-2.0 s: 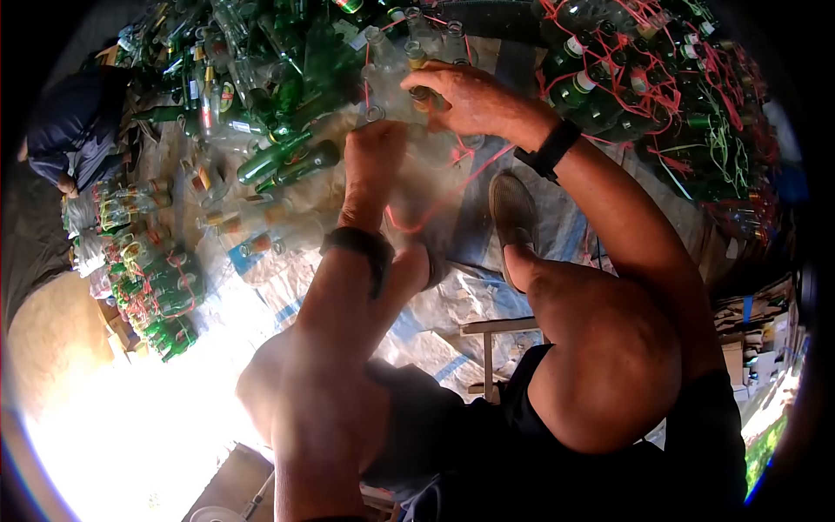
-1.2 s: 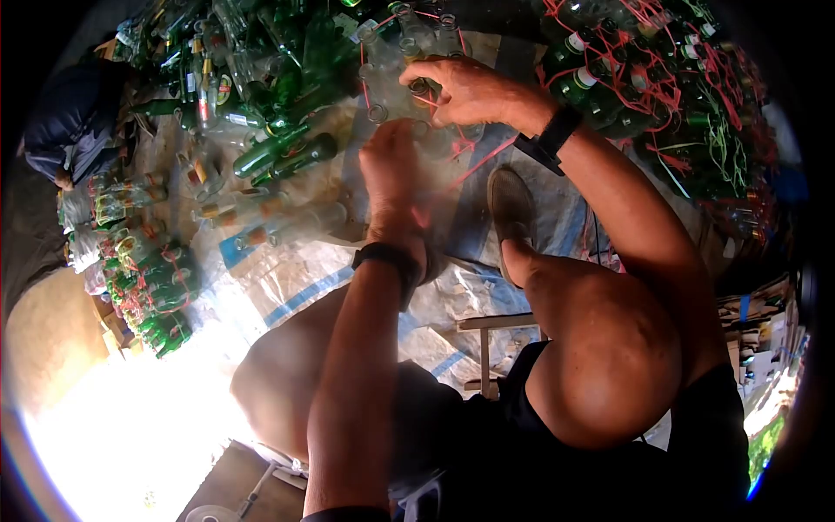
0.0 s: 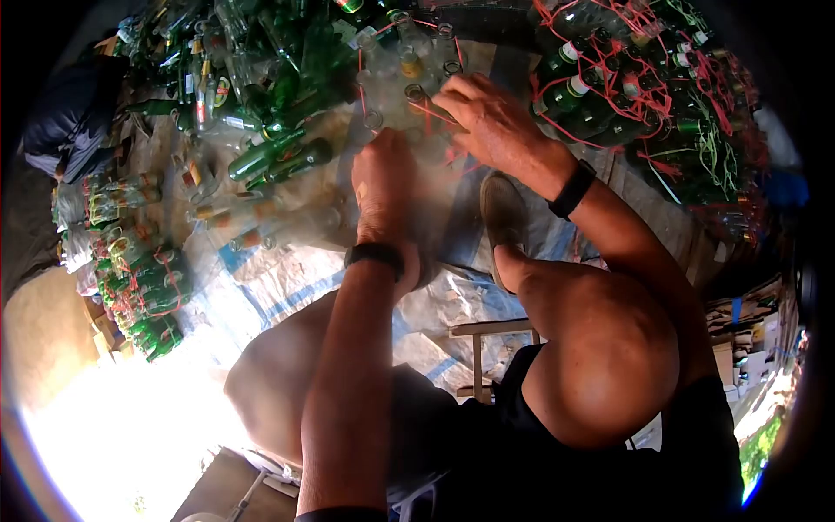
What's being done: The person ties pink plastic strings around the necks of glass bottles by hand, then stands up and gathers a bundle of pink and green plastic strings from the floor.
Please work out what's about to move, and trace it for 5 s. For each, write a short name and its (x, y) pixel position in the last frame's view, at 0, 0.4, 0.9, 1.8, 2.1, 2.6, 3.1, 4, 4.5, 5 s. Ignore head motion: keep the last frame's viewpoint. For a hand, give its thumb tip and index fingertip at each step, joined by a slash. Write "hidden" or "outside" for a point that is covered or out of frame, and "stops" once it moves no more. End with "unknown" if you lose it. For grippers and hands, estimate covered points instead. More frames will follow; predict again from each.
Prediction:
pink plastic string: (450, 153) (454, 153) (457, 179) (480, 234) (498, 277) (495, 275) (471, 250) (476, 249) (481, 244) (477, 242)
left hand: (402, 131)/(401, 138) (400, 131)/(397, 141) (410, 160)/(410, 165) (441, 227)/(441, 226) (451, 230)/(446, 227) (435, 219)/(434, 213) (432, 222)/(432, 220) (428, 220)/(427, 216) (434, 231)/(432, 227) (432, 232)/(428, 227)
right hand: (464, 124)/(442, 97) (456, 124)/(451, 111) (462, 150)/(464, 142) (515, 208)/(506, 192) (666, 162)/(659, 137) (547, 283)/(530, 256) (474, 210)/(448, 181) (470, 207)/(447, 184) (470, 210)/(452, 184) (468, 215)/(448, 185)

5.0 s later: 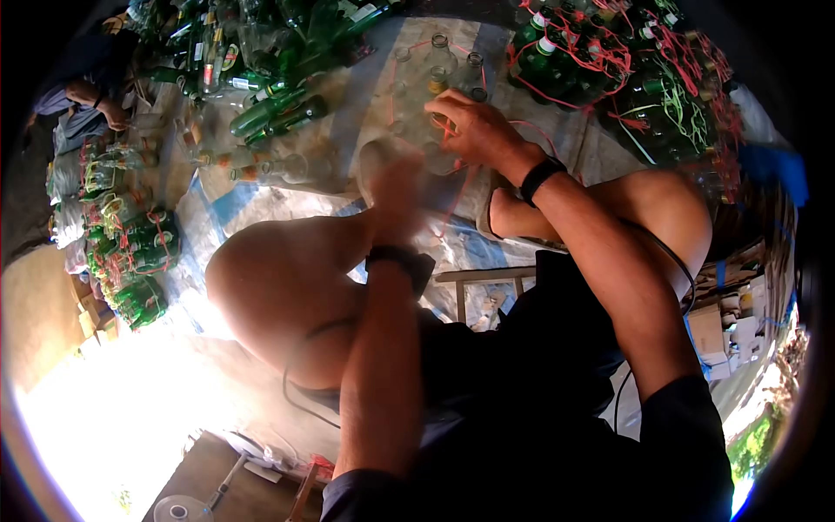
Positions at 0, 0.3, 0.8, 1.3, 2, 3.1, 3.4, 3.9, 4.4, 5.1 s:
pink plastic string: (458, 164) (456, 162) (452, 161) (454, 165) (427, 140) (442, 126) (440, 125) (437, 125) (440, 119) (429, 169)
left hand: (418, 162)/(414, 157) (417, 157)/(415, 155) (417, 149)/(416, 148) (422, 150)/(426, 145) (435, 137)/(428, 141) (426, 135)/(429, 140) (425, 136)/(430, 148) (424, 137)/(429, 142) (411, 136)/(407, 136) (405, 133)/(395, 115)
right hand: (449, 134)/(432, 106) (450, 133)/(430, 106) (443, 114)/(428, 113) (448, 134)/(429, 141) (438, 123)/(438, 126) (468, 93)/(465, 89) (460, 83)/(464, 88) (449, 81)/(446, 83) (457, 89)/(452, 94) (421, 131)/(434, 113)

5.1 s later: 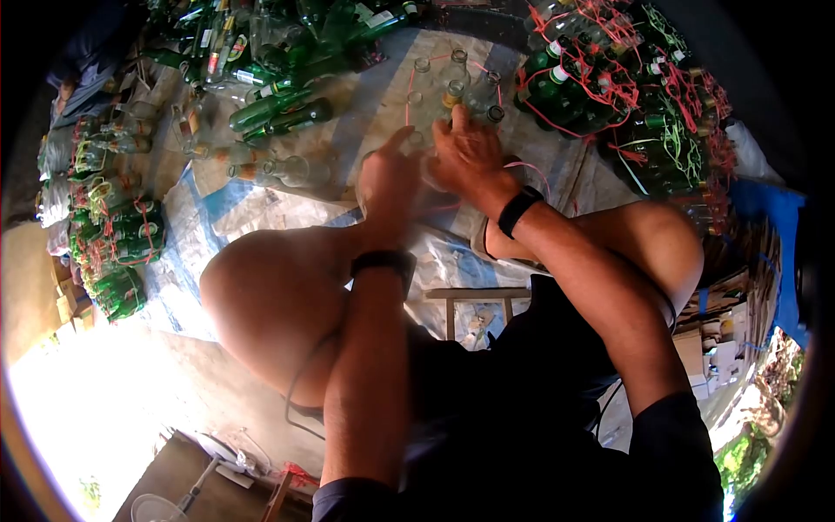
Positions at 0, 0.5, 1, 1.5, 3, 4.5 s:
pink plastic string: (437, 187) (436, 192) (451, 196) (460, 200) (427, 145) (416, 160)
bundle of clear glass bottles: (447, 108) (447, 108) (442, 122) stops
left hand: (417, 148)/(408, 129) (414, 153)/(419, 140) (426, 169)/(426, 155) (456, 184)/(450, 172) (466, 179)/(462, 174) (426, 179)/(423, 174)
right hand: (433, 148)/(447, 131) (447, 149)/(448, 133) (466, 154)/(457, 145) (481, 161)/(467, 151) (462, 164)/(456, 151) (463, 168)/(456, 152)

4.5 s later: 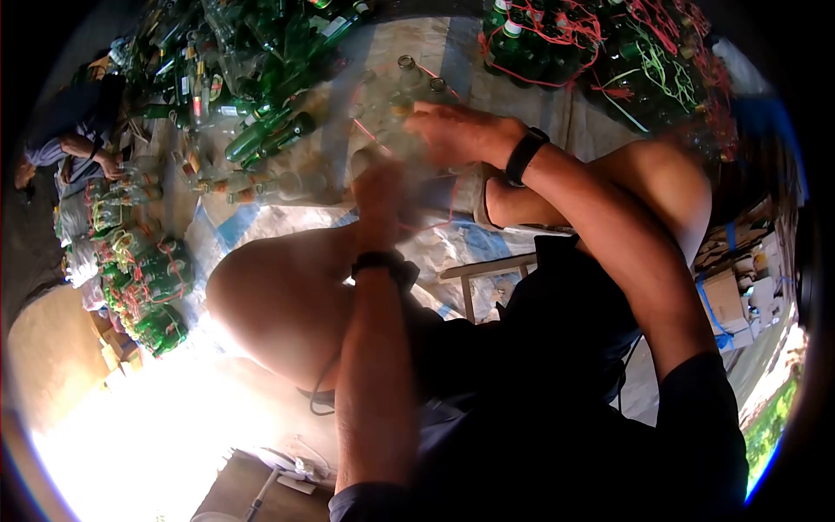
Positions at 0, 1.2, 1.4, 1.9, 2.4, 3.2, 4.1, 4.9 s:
pink plastic string: (385, 149) (394, 151) (394, 151) (398, 152) (412, 143) (422, 134) (419, 132) (417, 140)
left hand: (401, 164)/(399, 160) (403, 154)/(399, 159) (406, 152)/(398, 158) (406, 145)/(402, 151) (402, 146)/(400, 151) (397, 148)/(402, 155) (401, 145)/(405, 149) (383, 145)/(374, 123)
right hand: (428, 146)/(419, 132) (419, 157)/(404, 150) (423, 144)/(403, 152) (414, 138)/(410, 139) (422, 126)/(428, 121) (444, 107)/(443, 104) (430, 103)/(422, 96) (437, 138)/(441, 126)

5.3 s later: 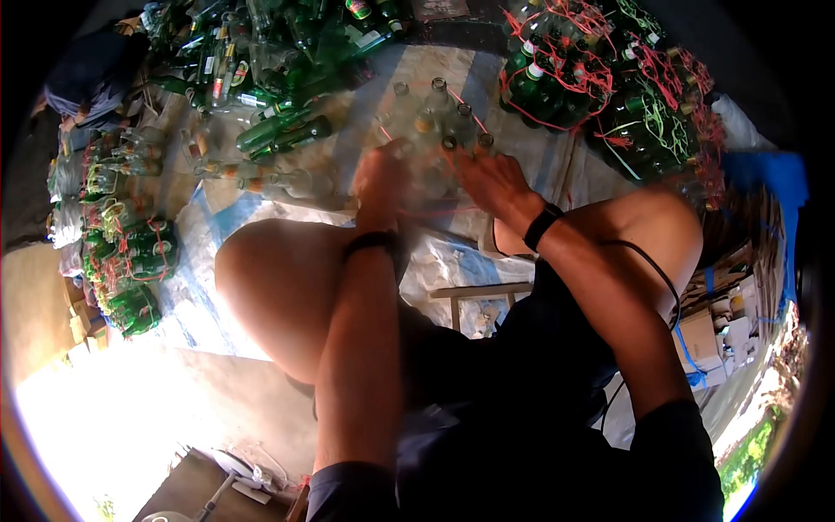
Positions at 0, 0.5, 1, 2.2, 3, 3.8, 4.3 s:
pink plastic string: (441, 154) (468, 156) (472, 159) (398, 171) (404, 158) (397, 137) (394, 154)
bundle of clear glass bottles: (429, 136) (439, 143) (439, 152) (439, 150) (448, 148) stops
left hand: (408, 158)/(406, 138) (433, 174)/(432, 159) (446, 188)/(444, 176) (451, 186)/(446, 178) (449, 162)/(443, 163) (436, 158)/(427, 160) (436, 172)/(433, 170)
right hand: (467, 166)/(447, 141) (497, 158)/(481, 145) (507, 155)/(490, 144) (472, 163)/(469, 155) stops

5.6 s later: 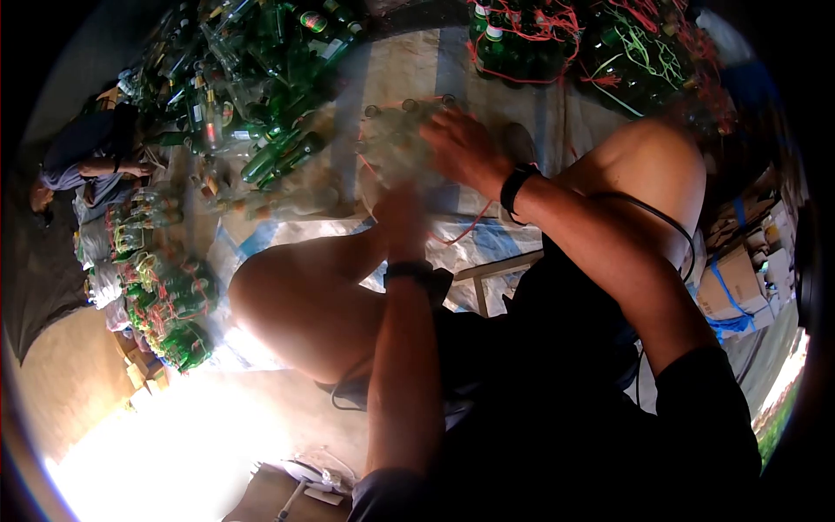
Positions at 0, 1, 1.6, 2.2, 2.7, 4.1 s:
pink plastic string: (378, 183) (439, 144) (452, 143) (453, 146) (448, 144) (450, 126)
left hand: (411, 180)/(410, 182) (417, 191)/(418, 184) (445, 199)/(444, 176) (446, 184)/(445, 179) (444, 184)/(444, 181) (435, 184)/(437, 198)
right hand: (443, 144)/(435, 138) (449, 148)/(454, 153) (479, 144)/(454, 131) (477, 142)/(466, 133) (463, 142)/(458, 137) (436, 177)/(440, 176)

